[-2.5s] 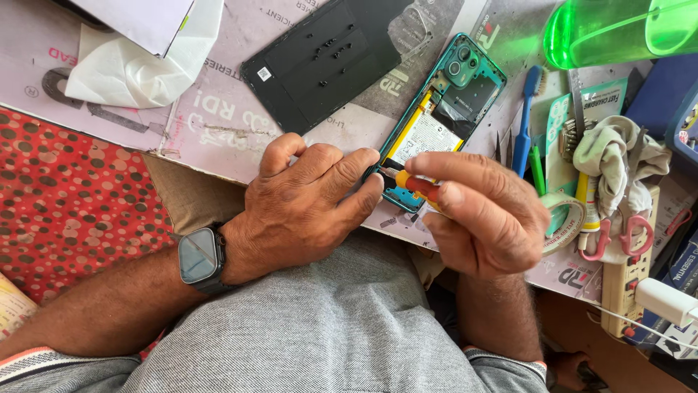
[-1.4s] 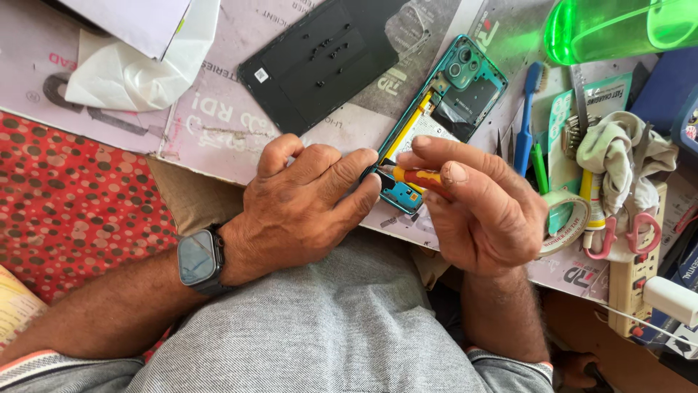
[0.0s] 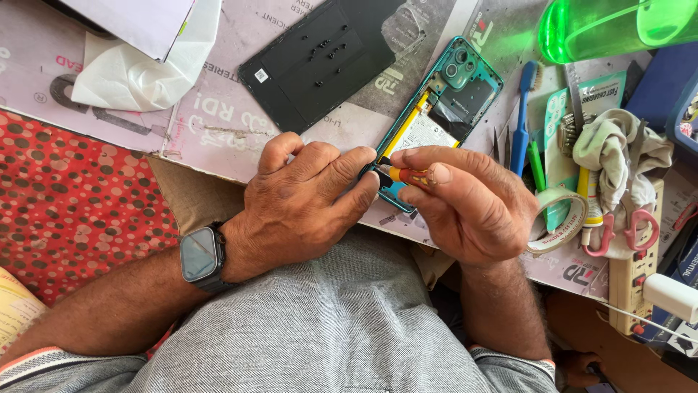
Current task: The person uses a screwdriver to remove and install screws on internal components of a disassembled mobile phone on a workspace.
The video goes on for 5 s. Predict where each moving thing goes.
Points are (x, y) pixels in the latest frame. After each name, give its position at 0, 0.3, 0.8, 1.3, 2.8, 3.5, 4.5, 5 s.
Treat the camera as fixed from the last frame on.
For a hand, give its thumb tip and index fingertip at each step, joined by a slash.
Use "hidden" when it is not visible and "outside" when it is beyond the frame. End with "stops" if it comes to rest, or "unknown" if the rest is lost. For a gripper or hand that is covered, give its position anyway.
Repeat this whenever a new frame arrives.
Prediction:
red and yellow screwdriver: (416, 177) (415, 177) (418, 175) (417, 179) (429, 50) (480, 105) (532, 169) (569, 165)
tiny black screw: hidden hidden hidden hidden (354, 71) (386, 143) (413, 167) (455, 155)
left hand: (365, 200)/(372, 175) (365, 200)/(372, 175) (367, 198)/(374, 173) (365, 199)/(371, 174) (316, 150)/(301, 144) (379, 154)/(374, 132) (403, 162)/(401, 160) (373, 123)/(376, 125)
right hand: (404, 186)/(432, 163) (408, 176)/(433, 162) (422, 183)/(438, 157) (401, 191)/(439, 164) (411, 57)/(467, 5) (515, 94)/(541, 42) (537, 178)/(610, 141) (570, 169)/(638, 148)

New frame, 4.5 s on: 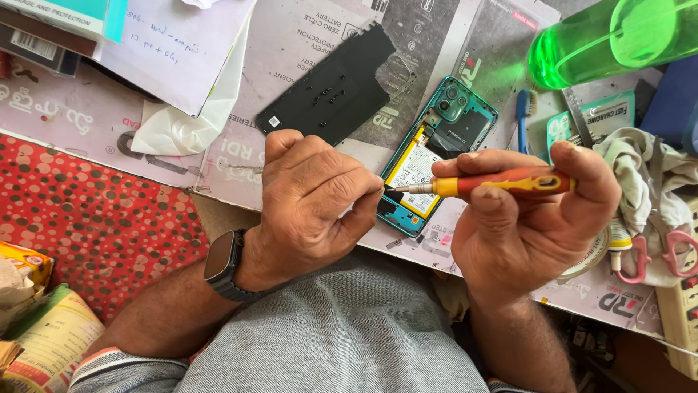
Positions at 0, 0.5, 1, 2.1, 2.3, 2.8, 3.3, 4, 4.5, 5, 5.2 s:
red and yellow screwdriver: (491, 186) (533, 180) (533, 172) (588, 180) (589, 180) (581, 183) (566, 180) (538, 163) (456, 113) (441, 104) (451, 107)
tiny black screw: (386, 189) (430, 177) (440, 163) (488, 154) (495, 152) (488, 159) (477, 159) (450, 148) (411, 129) (371, 110) (375, 116)
left hand: (382, 185)/(375, 184) (357, 155)/(356, 157) (359, 158)/(356, 159) (335, 144)/(324, 151) (332, 143)/(317, 153) (325, 147)/(315, 159) (322, 153)/(309, 163) (326, 152)/(293, 86) (309, 138)/(287, 94) (307, 143)/(298, 120) (329, 138)/(326, 121)
right hand: (493, 193)/(559, 156) (530, 183)/(597, 161) (528, 176)/(600, 156) (600, 185)/(685, 178) (607, 186)/(688, 179) (595, 187)/(675, 178) (582, 181)/(656, 174) (542, 163)/(619, 155) (449, 114)/(500, 88) (435, 106)/(482, 78) (445, 108)/(497, 80)

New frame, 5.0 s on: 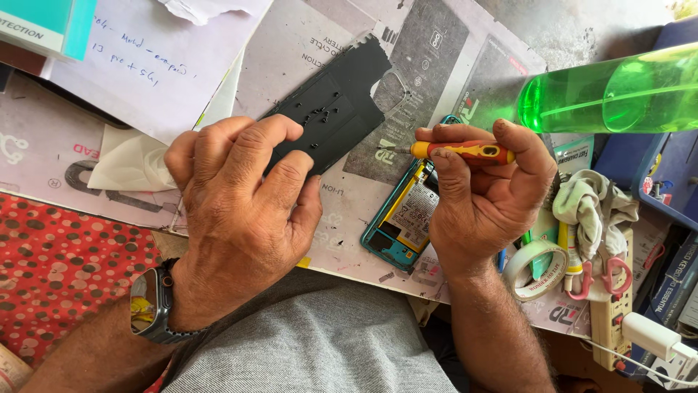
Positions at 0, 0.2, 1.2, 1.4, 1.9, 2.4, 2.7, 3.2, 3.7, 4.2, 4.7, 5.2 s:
red and yellow screwdriver: (453, 152) (465, 157) (502, 206) (502, 208) (496, 206) (490, 203) (494, 238) (467, 280) (453, 287) (454, 283) (451, 274) (425, 304)
tiny black screw: (378, 148) (383, 156) (408, 199) (409, 202) (403, 201) (398, 203) (408, 224) (411, 246) (407, 253) (406, 252) hidden hidden
left hand: (309, 181)/(305, 159) (334, 178)/(336, 162) (392, 201)/(393, 195) (393, 200)/(394, 197) (397, 202)/(396, 199) (393, 205)/(391, 202) (378, 253)/(382, 221) (384, 259)/(386, 227) (380, 252)/(386, 223) (381, 253)/(385, 225) (382, 256)/(388, 225) (377, 302)/(381, 266)
right hand: (445, 152)/(498, 133) (457, 157)/(513, 138) (499, 210)/(561, 188) (501, 213)/(560, 190) (494, 211)/(554, 188) (494, 208)/(548, 184) (496, 249)/(557, 229) (463, 285)/(521, 290) (446, 292)/(498, 299) (445, 287)/(501, 290) (446, 285)/(484, 273) (429, 309)/(446, 305)

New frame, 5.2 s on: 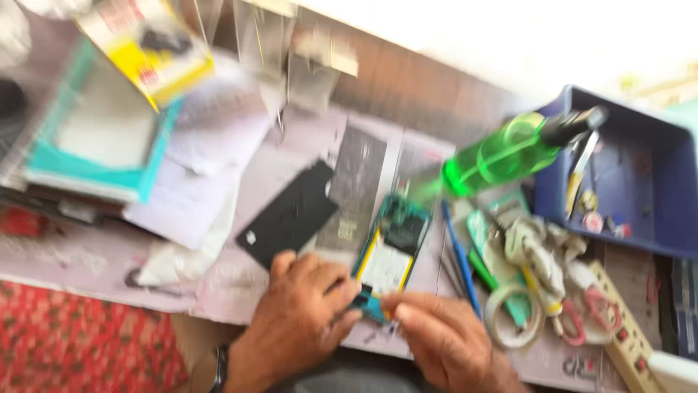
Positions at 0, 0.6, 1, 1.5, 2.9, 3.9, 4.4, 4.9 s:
red and yellow screwdriver: (389, 309) (398, 271) (401, 275) (406, 254) (382, 273) (378, 280) (376, 278) (379, 275)
left hand: (359, 320)/(358, 287) (351, 271)/(353, 236) (357, 273)/(359, 241) (356, 255)/(358, 226) (348, 274)/(347, 243) (346, 280)/(345, 253) (344, 281)/(342, 254) (346, 274)/(342, 248)
right hand: (400, 317)/(401, 304) (388, 293)/(403, 272) (392, 295)/(406, 276) (411, 271)/(423, 252) (385, 283)/(391, 269) (381, 296)/(388, 279) (380, 288)/(387, 274) (380, 281)/(390, 269)

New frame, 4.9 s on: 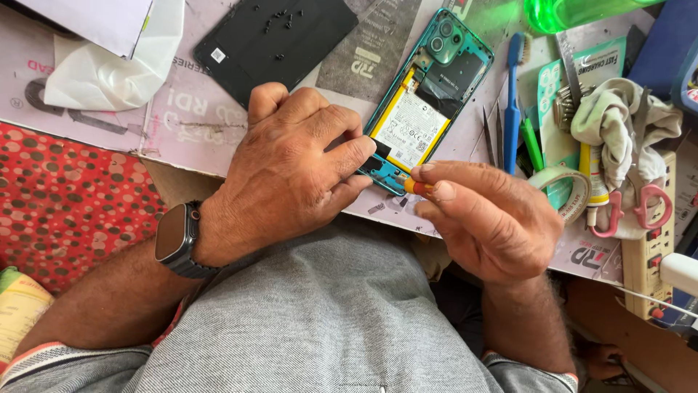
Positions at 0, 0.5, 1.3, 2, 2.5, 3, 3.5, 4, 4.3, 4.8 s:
red and yellow screwdriver: (421, 189) (419, 189) (423, 188) (466, 88) outside outside (431, 44) (465, 78) (463, 110) (456, 106)
tiny black screw: hidden hidden hidden hidden outside (312, 15) (318, 72) (336, 99) (346, 121) (352, 119)
left hand: (369, 186)/(366, 152) (367, 186)/(366, 153) (367, 186)/(367, 153) (323, 144)/(323, 129) (259, 83)/(247, 66) (285, 82)/(263, 52) (334, 92)/(310, 65) (337, 104)/(329, 104) (347, 111)/(334, 112) (357, 123)/(344, 120)
right hand: (420, 198)/(442, 182) (418, 195)/(441, 174) (418, 199)/(447, 179) (470, 100)/(529, 35) outside outside (447, 51)/outside (488, 83)/(556, 22) (476, 121)/(542, 70) (467, 118)/(527, 66)

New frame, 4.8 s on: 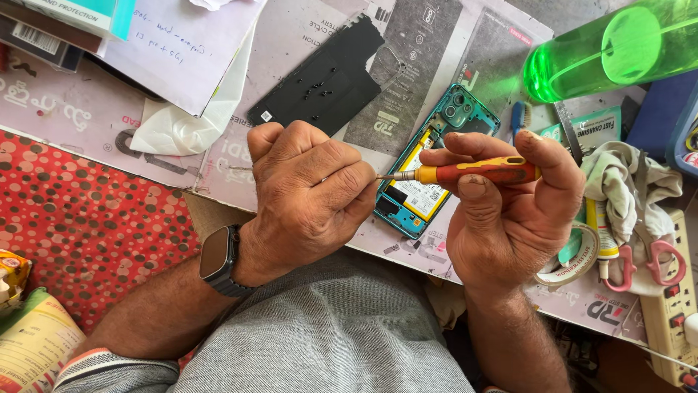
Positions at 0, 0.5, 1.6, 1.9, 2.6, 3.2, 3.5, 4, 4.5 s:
red and yellow screwdriver: (465, 172) (468, 175) (490, 242) (488, 242) (475, 236) (470, 237) (466, 236) stops
tiny black screw: (378, 177) (385, 180) (431, 218) (430, 218) (429, 217) hidden hidden hidden hidden
left hand: (381, 179)/(372, 177) (385, 177)/(377, 177) (386, 223)/(389, 195) stops
right hand: (474, 182)/(521, 146) (472, 183)/(520, 149) (486, 253)/(532, 236) (483, 252)/(532, 237) (467, 252)/(515, 235) (468, 251)/(497, 227) (465, 252)/(495, 227) (471, 249)/(496, 229) (463, 251)/(493, 225)

